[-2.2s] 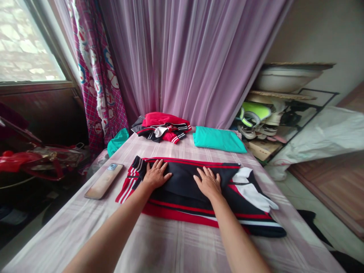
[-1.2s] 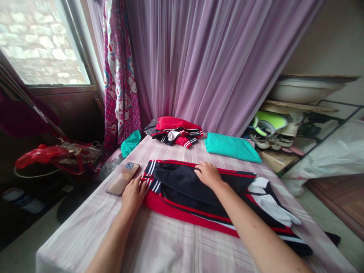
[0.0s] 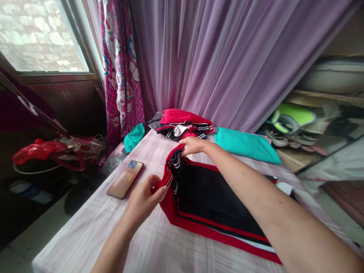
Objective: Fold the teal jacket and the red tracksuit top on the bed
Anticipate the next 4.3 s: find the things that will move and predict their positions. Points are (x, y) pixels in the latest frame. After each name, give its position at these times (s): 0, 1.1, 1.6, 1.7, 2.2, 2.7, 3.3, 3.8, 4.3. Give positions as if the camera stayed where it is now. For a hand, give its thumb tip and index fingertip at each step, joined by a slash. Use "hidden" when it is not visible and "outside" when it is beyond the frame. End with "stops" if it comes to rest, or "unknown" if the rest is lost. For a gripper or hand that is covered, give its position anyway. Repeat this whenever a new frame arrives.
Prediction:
red and navy tracksuit top: (213, 201) (245, 208) (252, 209) (251, 209) (207, 194) (201, 196) (213, 195) (214, 194) (217, 194)
left hand: (166, 185)/(161, 187) (263, 216)/(249, 210) (208, 163)/(198, 156) (208, 166)/(201, 158) (171, 179)/(165, 174) (180, 170)/(176, 171) (190, 173)/(184, 177) (193, 173)/(188, 177) (182, 206)/(176, 204)
right hand: (182, 156)/(178, 153) (249, 175)/(235, 169) (223, 185)/(225, 172) (222, 186)/(224, 174) (191, 185)/(187, 171) (242, 180)/(248, 181) (240, 173)/(237, 177) (244, 186)/(244, 188) (255, 206)/(252, 209)

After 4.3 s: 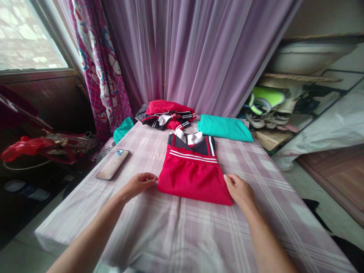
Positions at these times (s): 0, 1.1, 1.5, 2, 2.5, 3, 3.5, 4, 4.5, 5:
left hand: (160, 179)/(159, 181) (159, 186)/(156, 192) (176, 169)/(178, 161) (186, 167)/(184, 156) (186, 167)/(184, 156) (188, 165)/(186, 156) (190, 160)/(190, 154) (179, 162)/(180, 154) stops
right hand: (224, 176)/(224, 179) (228, 193)/(229, 188) (211, 169)/(209, 159) (197, 168)/(195, 159) (210, 149)/(207, 149) (220, 152)/(213, 151) (218, 151)/(209, 152) (214, 150)/(207, 151) (203, 158)/(199, 157) (194, 158)/(190, 153)

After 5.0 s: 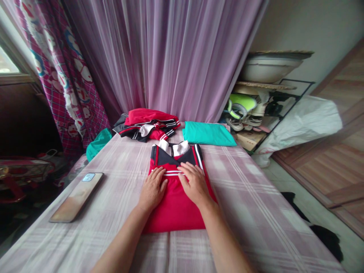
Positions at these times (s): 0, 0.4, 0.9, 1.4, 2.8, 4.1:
red and navy tracksuit top: (178, 189) (178, 189) (178, 189) (178, 189) (181, 188) (177, 176)
left hand: (166, 179)/(167, 170) (166, 178)/(166, 170) (183, 184)/(181, 172) (171, 184)/(169, 171) (143, 218)/(149, 205) (157, 170)/(149, 156)
right hand: (181, 174)/(177, 168) (188, 177)/(189, 168) (189, 176)/(189, 168) (189, 176)/(189, 168) (220, 215)/(211, 205) (202, 164)/(203, 157)

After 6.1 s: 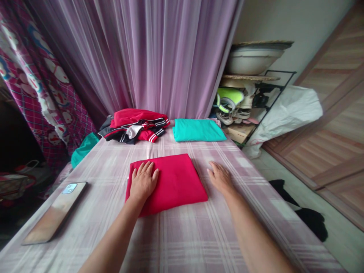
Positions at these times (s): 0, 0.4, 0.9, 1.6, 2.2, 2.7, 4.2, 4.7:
right hand: (209, 169)/(206, 163) (219, 170)/(214, 167) (226, 171)/(222, 166) (226, 172)/(221, 166) (227, 172)/(221, 166) (226, 172)/(222, 166) (227, 172)/(223, 166) (215, 167)/(213, 160)

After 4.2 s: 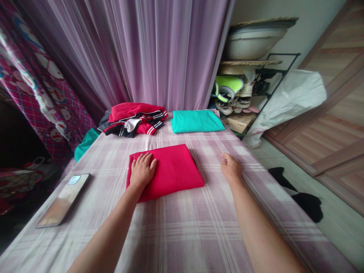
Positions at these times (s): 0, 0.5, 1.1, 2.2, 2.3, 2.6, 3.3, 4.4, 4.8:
left hand: (154, 160)/(152, 154) (155, 160)/(152, 155) (155, 161)/(153, 155) (148, 168)/(149, 159) (146, 168)/(148, 160) (145, 167)/(149, 160) (136, 174)/(131, 165) (156, 161)/(153, 154) (155, 162)/(153, 154)
right hand: (224, 160)/(219, 155) (211, 156)/(209, 149) (165, 156)/(164, 150) (166, 157)/(166, 153) (166, 157)/(165, 153) (172, 158)/(169, 153) (192, 170)/(194, 173) (163, 164)/(164, 156) (163, 164)/(164, 156)

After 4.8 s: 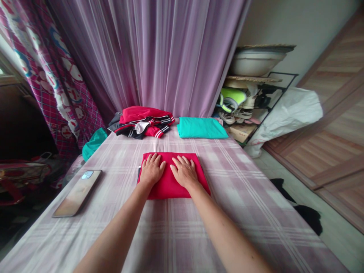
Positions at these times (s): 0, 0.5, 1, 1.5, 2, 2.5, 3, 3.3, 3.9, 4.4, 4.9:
left hand: (163, 163)/(161, 155) (164, 162)/(162, 156) (164, 162)/(162, 156) (164, 162)/(161, 156) (164, 163)/(160, 156) (145, 153)/(145, 152) (146, 155)/(145, 157) (147, 155)/(143, 157) (144, 155)/(141, 156) (164, 166)/(163, 158) (164, 165)/(163, 158)
right hand: (171, 165)/(172, 158) (172, 165)/(172, 158) (173, 165)/(174, 158) (178, 162)/(181, 156) (179, 169)/(181, 161) stops

